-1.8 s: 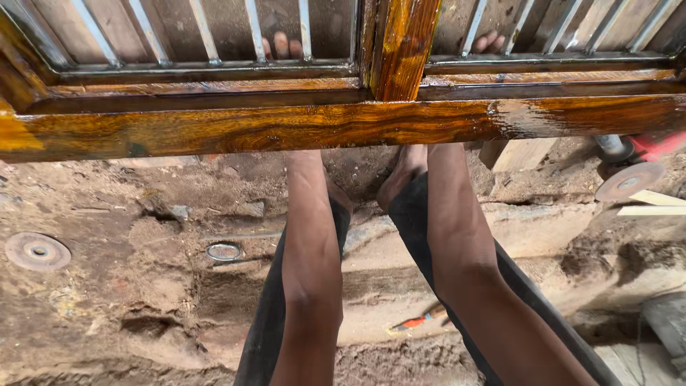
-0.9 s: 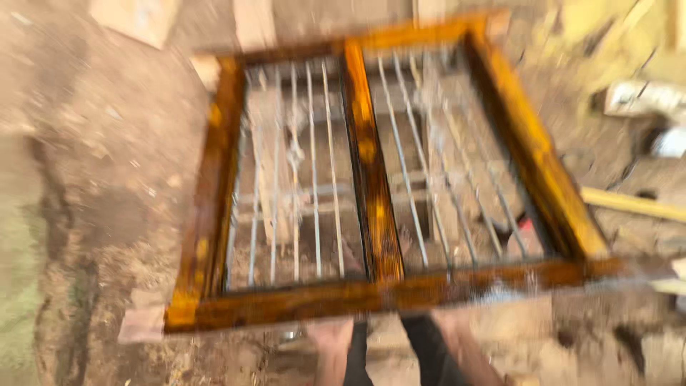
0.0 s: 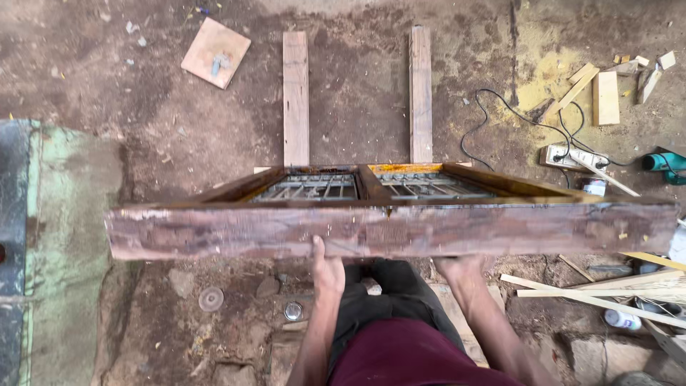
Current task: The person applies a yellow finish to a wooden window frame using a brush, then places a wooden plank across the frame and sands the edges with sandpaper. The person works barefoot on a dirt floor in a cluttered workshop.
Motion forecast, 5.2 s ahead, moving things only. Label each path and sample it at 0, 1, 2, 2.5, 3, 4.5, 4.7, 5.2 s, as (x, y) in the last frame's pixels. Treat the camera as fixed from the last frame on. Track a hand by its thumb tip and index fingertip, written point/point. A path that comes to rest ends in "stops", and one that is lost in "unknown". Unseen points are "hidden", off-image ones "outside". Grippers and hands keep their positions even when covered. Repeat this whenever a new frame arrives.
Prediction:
wooden window frame with metal grille: (375, 198) (377, 144) (384, 155) (378, 152) (377, 150) (358, 192) (358, 200) (350, 185)
left hand: (314, 247)/(336, 242) (328, 113)/(329, 122) (307, 133)/(306, 139) (316, 140)/(310, 143) (322, 245)/(301, 236) (104, 228)/(105, 228) (93, 180)/(93, 178) (129, 30)/(130, 32)
right hand: (472, 223)/(449, 215) (461, 122)/(448, 124) (466, 136)/(468, 155) (394, 173)/(405, 163) (397, 168)/(415, 155) (283, 222)/(289, 222) (296, 228)/(300, 229) (272, 287)/(278, 282)

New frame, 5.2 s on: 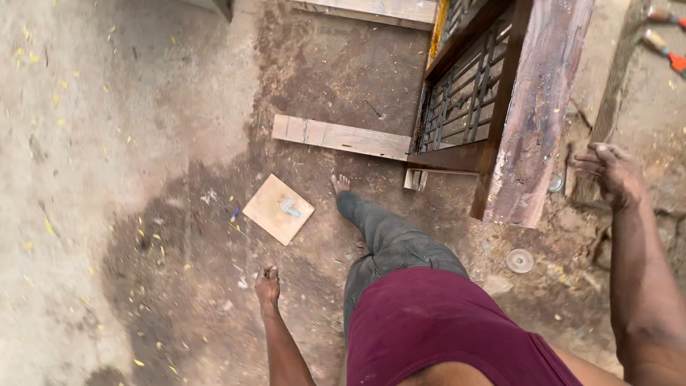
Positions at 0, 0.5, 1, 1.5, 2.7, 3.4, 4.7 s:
left hand: (276, 260)/(274, 262) (264, 145)/(260, 147) outside outside outside outside (655, 92)/(646, 102)
right hand: (600, 144)/(589, 142) (637, 129)/(642, 120) (430, 96)/(423, 96) (425, 83)/(422, 85) outside outside outside

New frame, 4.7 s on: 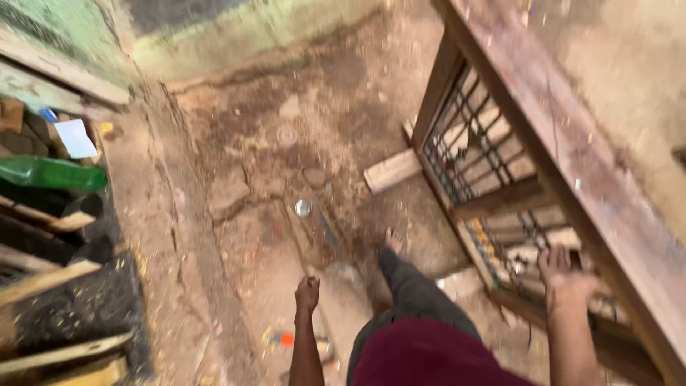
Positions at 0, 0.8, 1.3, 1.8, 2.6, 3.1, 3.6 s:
wooden window frame with metal grille: (520, 193) (512, 208) (477, 239) (428, 247) (389, 258) (400, 258) (414, 250)
left hand: (323, 267)/(317, 264) (481, 93)/(507, 116) (420, 135)/(449, 141) (346, 198)/(366, 207) (299, 202)/(320, 214) (325, 183)/(345, 195) (382, 186)/(384, 181)
right hand: (608, 264)/(575, 247) (605, 288)/(621, 258) (545, 324)/(554, 293) (424, 366)/(428, 341) (371, 373)/(373, 349) (421, 369)/(423, 347) (440, 295)/(446, 300)

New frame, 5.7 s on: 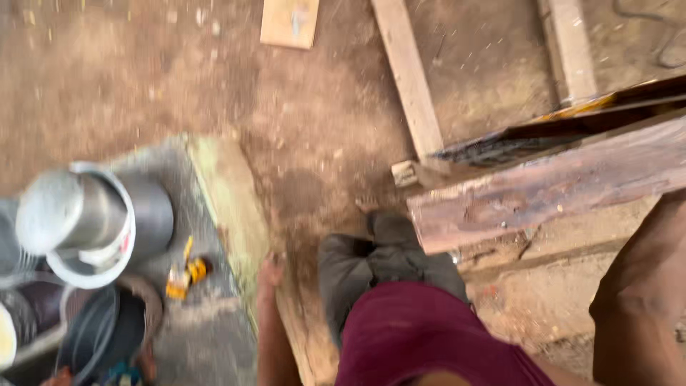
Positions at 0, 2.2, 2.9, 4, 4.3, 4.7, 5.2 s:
wooden window frame with metal grille: (557, 161) (588, 143) (608, 130) (530, 5) outside (500, 4) (471, 8)
left hand: (288, 250)/(282, 245) outside (656, 94)/(647, 89) outside outside outside outside
right hand: (678, 125)/(666, 120) (478, 186)/(468, 181) (418, 144)/(409, 137) outside outside outside outside

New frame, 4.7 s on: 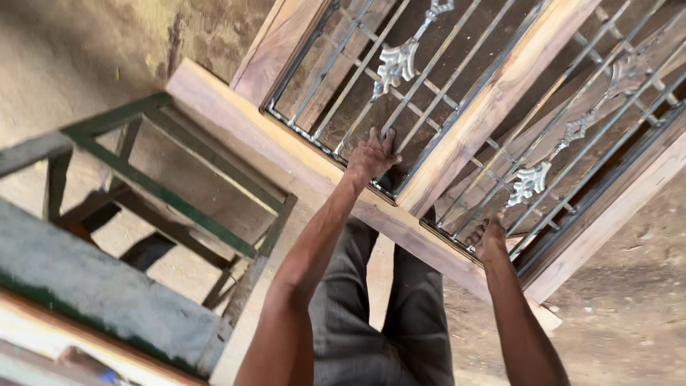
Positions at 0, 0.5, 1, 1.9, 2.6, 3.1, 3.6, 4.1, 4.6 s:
wooden window frame with metal grille: (498, 91) (470, 109) (428, 138) (502, 74) stops
left hand: (408, 156)/(396, 120) (400, 144)/(373, 112) (396, 142)/(368, 112) (385, 175)/(373, 151) (343, 222)/(336, 197) (416, 312)/(434, 289) (453, 319)/(464, 301) (534, 354)/(536, 330) outside/(613, 381)
right hand: (504, 201)/(485, 217) (476, 184)/(462, 192) (477, 186)/(459, 186) (421, 224)/(421, 218) (422, 325)/(428, 315) outside outside outside outside

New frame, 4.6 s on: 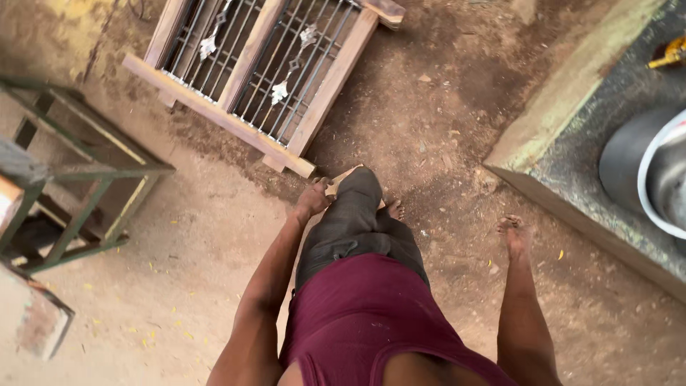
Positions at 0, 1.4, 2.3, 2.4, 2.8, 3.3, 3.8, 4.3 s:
small pink and grey putty scraper: (358, 190) (358, 190) (358, 190) (358, 190) (357, 189) (350, 193) (351, 189) (345, 182)
left hand: (339, 196)/(334, 179) (394, 138)/(389, 142) (408, 100)/(401, 104) (409, 101)/(403, 104) (407, 102)/(402, 106) (380, 116)/(378, 118) (371, 122)/(368, 129) (377, 113)/(375, 121)
right hand: (501, 213)/(501, 207) (363, 50)/(365, 52) (373, 146)/(363, 152) (374, 167)/(361, 168) (366, 185)/(354, 184) (351, 184)/(349, 193) (351, 181)/(355, 187) (350, 179)/(347, 183)

